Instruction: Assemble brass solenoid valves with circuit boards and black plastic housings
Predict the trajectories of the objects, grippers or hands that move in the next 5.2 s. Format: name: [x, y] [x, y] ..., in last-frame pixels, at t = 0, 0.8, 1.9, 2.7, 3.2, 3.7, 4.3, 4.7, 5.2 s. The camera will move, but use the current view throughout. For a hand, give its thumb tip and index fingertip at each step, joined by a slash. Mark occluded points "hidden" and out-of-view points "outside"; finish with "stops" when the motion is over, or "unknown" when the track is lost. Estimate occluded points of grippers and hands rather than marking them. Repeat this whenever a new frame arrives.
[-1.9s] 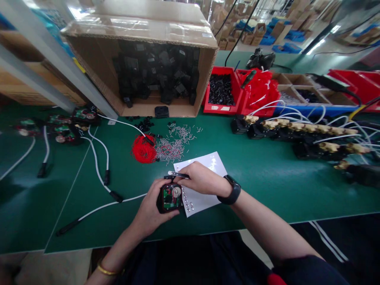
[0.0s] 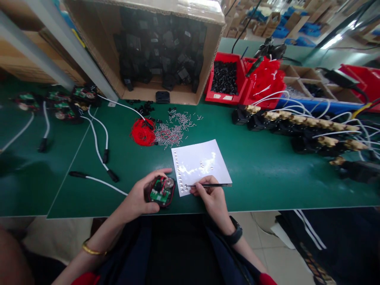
brass valve with circuit board and white cable: [161, 191] [168, 163] [168, 162] [169, 160] stops
black tweezers: [210, 185] [195, 162] [194, 158] [197, 156] [173, 133] [172, 137] [177, 137] [178, 137] [180, 139]
left hand: [166, 209]/[170, 180] [176, 175]/[163, 151] [177, 172]/[163, 150] [173, 170]/[167, 156] [171, 171]/[163, 158] [170, 168]/[157, 148] [170, 167]/[163, 149] unknown
right hand: [196, 184]/[198, 186] [186, 159]/[188, 161] [182, 156]/[187, 158] [184, 154]/[186, 157] [169, 138]/[173, 142] [168, 147]/[172, 147] [175, 150]/[171, 148] [177, 149]/[173, 149] [178, 149]/[173, 148]

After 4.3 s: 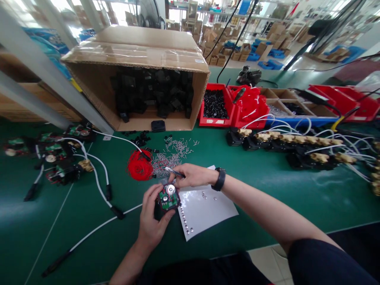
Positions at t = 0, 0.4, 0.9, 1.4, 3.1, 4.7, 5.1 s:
black tweezers: [176, 173] [177, 172] [179, 174] [180, 174] hidden [188, 201] [187, 201]
black plastic housing cover: [158, 126] [158, 126] [158, 126] [158, 126] [231, 163] [173, 199] [171, 202]
right hand: [175, 188]/[170, 186] [177, 185]/[172, 187] [178, 185]/[172, 186] [179, 187]/[172, 185] [226, 168]/[229, 161] [174, 213]/[174, 198] [171, 213]/[174, 199]

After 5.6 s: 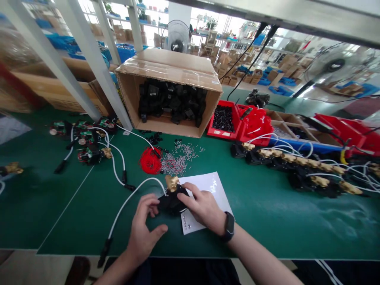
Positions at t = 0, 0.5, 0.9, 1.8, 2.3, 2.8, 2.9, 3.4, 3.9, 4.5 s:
brass valve with circuit board and white cable: [172, 200] [176, 207] [185, 196] [188, 193] [188, 193] [186, 191] stops
black tweezers: [199, 188] [206, 183] [204, 179] [200, 170] [226, 181] [213, 186] [211, 186] [201, 189] [208, 173] [216, 168]
black plastic housing cover: [171, 207] [176, 215] [179, 210] [186, 199] [186, 199] [184, 196] stops
left hand: [166, 218]/[158, 198] [174, 217]/[176, 200] [142, 189]/[146, 182] [180, 180]/[181, 171] [166, 179]/[165, 180] [180, 180]/[182, 182] [180, 180]/[182, 182] [180, 179]/[185, 183] [176, 180]/[187, 181] [176, 144]/[173, 145]
right hand: [186, 202]/[176, 196] [199, 183]/[194, 178] [189, 160]/[184, 159] [193, 169]/[193, 176] [206, 182]/[209, 182] [200, 187]/[202, 186] [199, 188]/[201, 187] [200, 190]/[195, 189] [205, 175]/[203, 174] [208, 171]/[205, 173]

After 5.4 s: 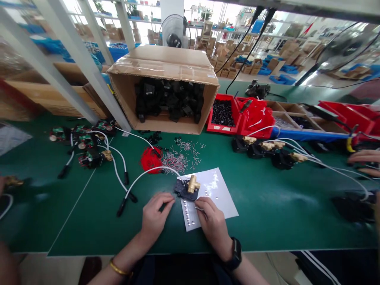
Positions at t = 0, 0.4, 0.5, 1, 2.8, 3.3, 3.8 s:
brass valve with circuit board and white cable: [187, 189] [187, 189] [188, 190] [188, 189] hidden [272, 154] [272, 154]
brass valve with circuit board and white cable: [91, 159] [91, 159] [91, 159] [91, 159] [91, 159] [84, 159] outside
black tweezers: [200, 208] [201, 207] [208, 205] [202, 196] hidden hidden [240, 185]
black plastic housing cover: [186, 194] [186, 194] [187, 195] [187, 194] hidden [270, 157] [270, 157]
left hand: [172, 200]/[173, 201] [179, 196]/[179, 199] [179, 195]/[178, 198] [182, 195]/[178, 199] [133, 176]/[130, 169] [95, 161]/[80, 157] outside
right hand: [201, 208]/[193, 206] [201, 209]/[196, 202] [200, 206]/[201, 192] [194, 201]/[195, 182] unknown

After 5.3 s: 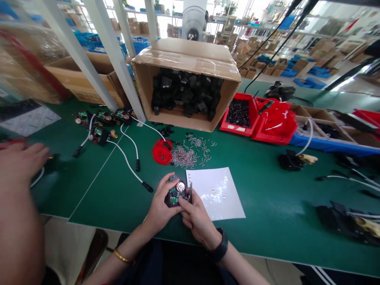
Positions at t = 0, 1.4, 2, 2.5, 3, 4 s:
brass valve with circuit board and white cable: [178, 195] [187, 184] [185, 180] [184, 179] [179, 173] [177, 173]
black tweezers: [191, 194] [208, 176] [210, 173] [210, 174] [212, 177] [203, 177]
left hand: [183, 203]/[178, 181] [191, 199]/[191, 187] [189, 198]/[190, 185] [187, 197]/[187, 181] [182, 186]/[173, 165] [182, 187]/[176, 169]
right hand: [179, 195]/[181, 192] [199, 170]/[199, 173] [199, 169]/[199, 173] [199, 170]/[199, 173] [205, 173]/[206, 174] [192, 174]/[195, 175]

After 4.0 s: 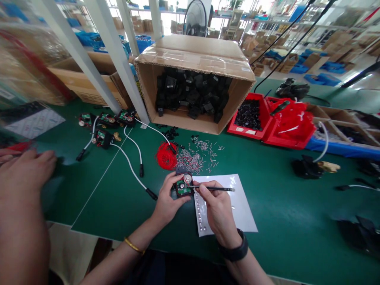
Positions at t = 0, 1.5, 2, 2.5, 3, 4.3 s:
brass valve with circuit board and white cable: [184, 185] [182, 178] [188, 183] [194, 189] [202, 196] [191, 196]
black tweezers: [213, 188] [254, 148] hidden hidden hidden [210, 197]
black plastic housing cover: hidden hidden [190, 108] [260, 179] [249, 189] [194, 195]
left hand: [189, 197]/[182, 177] [182, 188]/[183, 178] unknown
right hand: [201, 186]/[203, 186] [230, 143]/[223, 142] [191, 117]/[195, 106] [262, 192]/[256, 168] [255, 178]/[237, 176] [194, 203]/[195, 190]

